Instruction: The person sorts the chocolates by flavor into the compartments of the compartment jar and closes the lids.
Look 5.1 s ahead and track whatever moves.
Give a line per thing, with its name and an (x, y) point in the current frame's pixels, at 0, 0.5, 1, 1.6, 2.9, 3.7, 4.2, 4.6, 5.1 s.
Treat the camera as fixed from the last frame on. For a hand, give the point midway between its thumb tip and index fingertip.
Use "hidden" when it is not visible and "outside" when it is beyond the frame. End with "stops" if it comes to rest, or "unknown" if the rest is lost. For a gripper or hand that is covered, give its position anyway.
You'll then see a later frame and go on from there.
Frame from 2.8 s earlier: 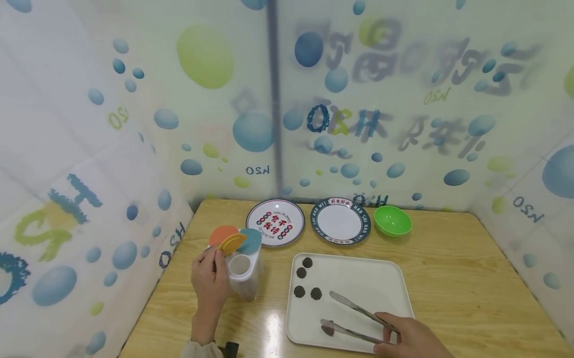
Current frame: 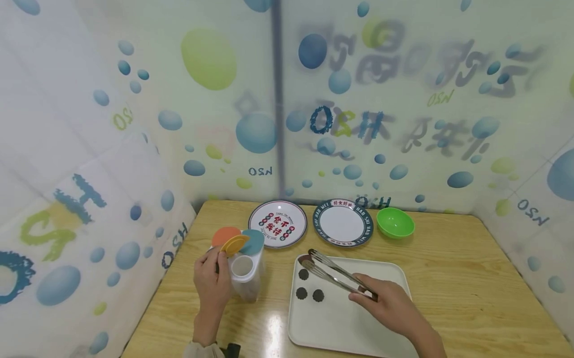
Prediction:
metal tongs: (345, 278) (297, 269) (282, 271) (288, 270) (348, 267) (396, 278) (431, 285) (443, 290) (457, 297)
round dark chocolate: (305, 261) (259, 255) (244, 258) hidden hidden hidden hidden hidden hidden
right hand: (344, 289) (300, 279) (284, 280) (292, 279) (345, 276) (394, 287) (431, 293) unknown

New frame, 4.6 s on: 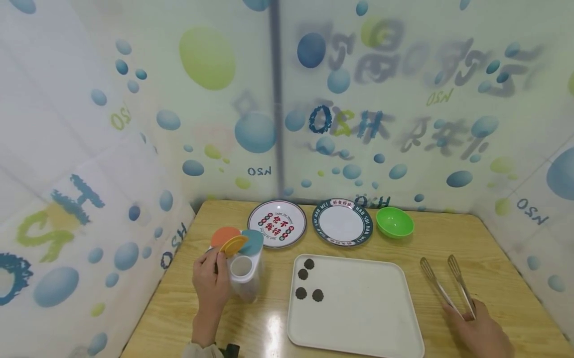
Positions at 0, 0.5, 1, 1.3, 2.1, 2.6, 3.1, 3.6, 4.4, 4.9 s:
metal tongs: (442, 290) (456, 297) (454, 298) (454, 300) (458, 306) stops
left hand: (218, 251) (218, 252) (219, 251) (218, 251) (223, 250) (229, 251) (229, 252) (225, 256) (222, 255) (211, 230)

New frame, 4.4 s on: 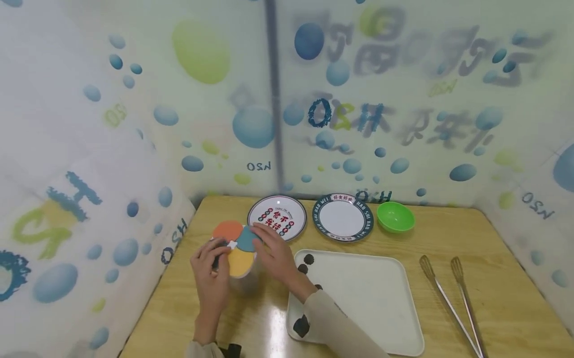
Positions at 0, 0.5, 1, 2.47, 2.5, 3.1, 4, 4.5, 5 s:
left hand: (221, 251) (210, 226) (226, 249) (219, 250) (218, 249) (217, 242) (213, 237) stops
right hand: (248, 235) (258, 245) (249, 263) (234, 247) (234, 247) (232, 246) (241, 249) (297, 239) (400, 251)

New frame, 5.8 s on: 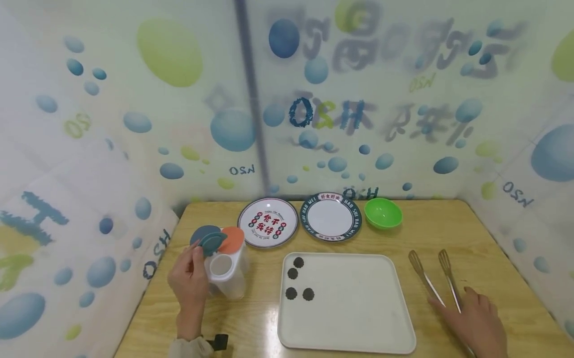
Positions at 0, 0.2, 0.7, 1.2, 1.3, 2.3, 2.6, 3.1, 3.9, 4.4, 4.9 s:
metal tongs: (445, 293) (446, 294) (448, 288) (418, 290) (403, 289) (341, 307) (338, 305) (340, 304) (315, 281) (285, 270) (263, 265)
round dark chocolate: (308, 294) (308, 294) (308, 294) (308, 294) (308, 294) (308, 294) (309, 291) (311, 288) (285, 261) (256, 251) (235, 247)
right hand: (447, 294) (445, 301) (446, 296) (416, 299) (403, 306) (353, 320) (350, 319) (353, 316) (329, 293) (302, 282) (283, 277)

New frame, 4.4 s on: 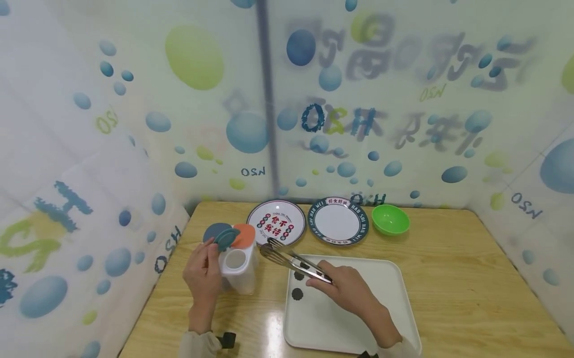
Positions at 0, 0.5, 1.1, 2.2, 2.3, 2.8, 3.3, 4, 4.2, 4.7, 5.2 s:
metal tongs: (300, 264) (280, 259) (269, 263) (299, 268) (303, 269) (322, 287) (328, 298) stops
round dark chocolate: (265, 250) (246, 244) (234, 249) hidden hidden hidden hidden hidden hidden hidden hidden
right hand: (310, 282) (291, 276) (279, 277) (309, 284) (312, 286) (330, 305) (336, 315) (335, 316) (336, 315) stops

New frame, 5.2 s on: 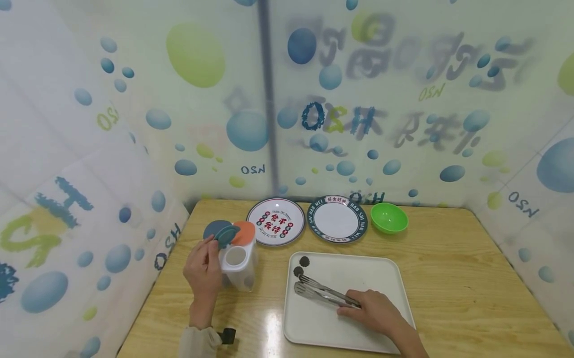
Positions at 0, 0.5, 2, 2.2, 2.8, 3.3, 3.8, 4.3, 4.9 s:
metal tongs: (328, 294) (330, 284) (307, 266) (299, 262) (267, 259) (269, 260) (289, 258) (306, 265) (321, 278)
round dark chocolate: (300, 287) (296, 282) (275, 254) (267, 248) (234, 249) hidden hidden hidden hidden
right hand: (338, 310) (340, 304) (317, 285) (309, 280) (281, 276) (282, 277) (298, 274) (316, 283) (329, 297)

